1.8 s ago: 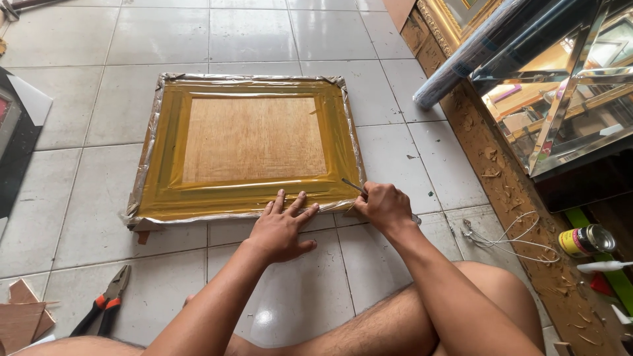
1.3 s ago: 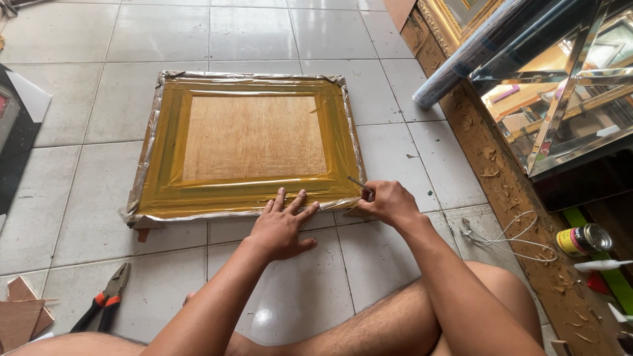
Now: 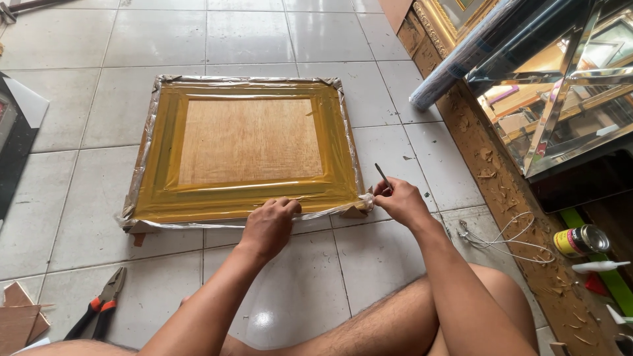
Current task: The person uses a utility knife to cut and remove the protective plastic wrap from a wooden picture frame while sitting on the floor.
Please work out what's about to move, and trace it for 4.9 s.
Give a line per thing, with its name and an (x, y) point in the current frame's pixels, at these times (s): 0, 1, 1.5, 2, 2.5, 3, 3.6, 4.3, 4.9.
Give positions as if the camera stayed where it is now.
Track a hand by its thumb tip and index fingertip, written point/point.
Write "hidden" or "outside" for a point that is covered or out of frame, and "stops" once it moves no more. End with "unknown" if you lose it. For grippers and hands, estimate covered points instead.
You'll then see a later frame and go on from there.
plastic-wrapped wooden picture frame: (247, 145) (274, 142) (278, 135) (286, 143) (282, 126) (278, 128) (257, 126) stops
thin screwdriver-like blade tool: (389, 186) (425, 163) (371, 206) (375, 218) (384, 159) (389, 216) (357, 188) (357, 186) (360, 181)
left hand: (286, 221)/(294, 213) (262, 227)/(264, 227) (217, 187)/(207, 173) (259, 193)/(257, 190) (286, 213)/(269, 184) (277, 218)/(251, 182) (294, 232)/(281, 190) (298, 234)/(287, 189) (298, 236)/(287, 190)
right hand: (377, 203)/(374, 198) (409, 172)/(414, 166) (355, 174)/(359, 184) (341, 193)/(352, 193) (365, 158)/(378, 146) (373, 179)/(373, 191) (347, 192)/(345, 177) (345, 193)/(345, 190) (348, 187)/(347, 184)

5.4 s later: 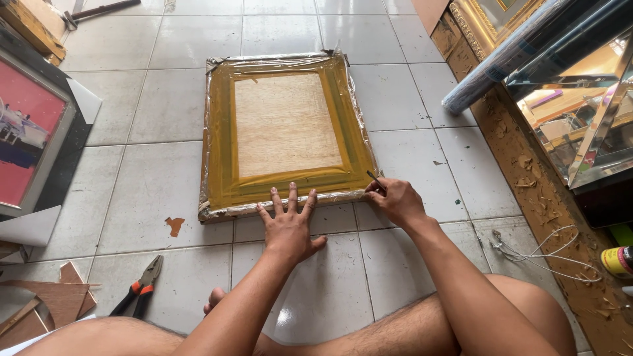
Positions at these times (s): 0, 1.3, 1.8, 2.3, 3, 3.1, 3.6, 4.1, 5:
thin screwdriver-like blade tool: (385, 190) (389, 204) (375, 208) (373, 206) (364, 226) (370, 198) (366, 175) (359, 185) (368, 211)
left hand: (323, 240)/(313, 192) (322, 237)/(312, 192) (326, 240)/(328, 197) (330, 239)/(328, 196) (331, 243)/(329, 197) (330, 243)/(329, 197) (334, 242)/(328, 195) (338, 245)/(332, 198) (327, 249)/(324, 202)
right hand: (372, 195)/(367, 194) (379, 209)/(390, 198) (372, 211)/(366, 202) (373, 212)/(367, 213) (347, 203)/(349, 222) (355, 198)/(357, 208) (362, 179)/(361, 181) (356, 188)/(359, 195) (370, 219)/(365, 210)

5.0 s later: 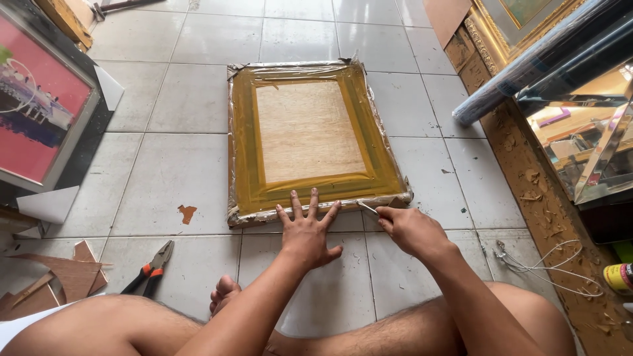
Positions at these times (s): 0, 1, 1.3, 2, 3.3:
thin screwdriver-like blade tool: (382, 215) (380, 216) (370, 224) (365, 189) (349, 218)
left hand: (338, 250)/(337, 203) (339, 251)/(338, 204) (338, 251)/(338, 203) (341, 247)/(329, 195) (315, 227)/(293, 183)
right hand: (384, 223)/(378, 213) (379, 218)/(374, 214) (365, 214)/(357, 218) (358, 196)/(362, 202) (346, 222)/(342, 218)

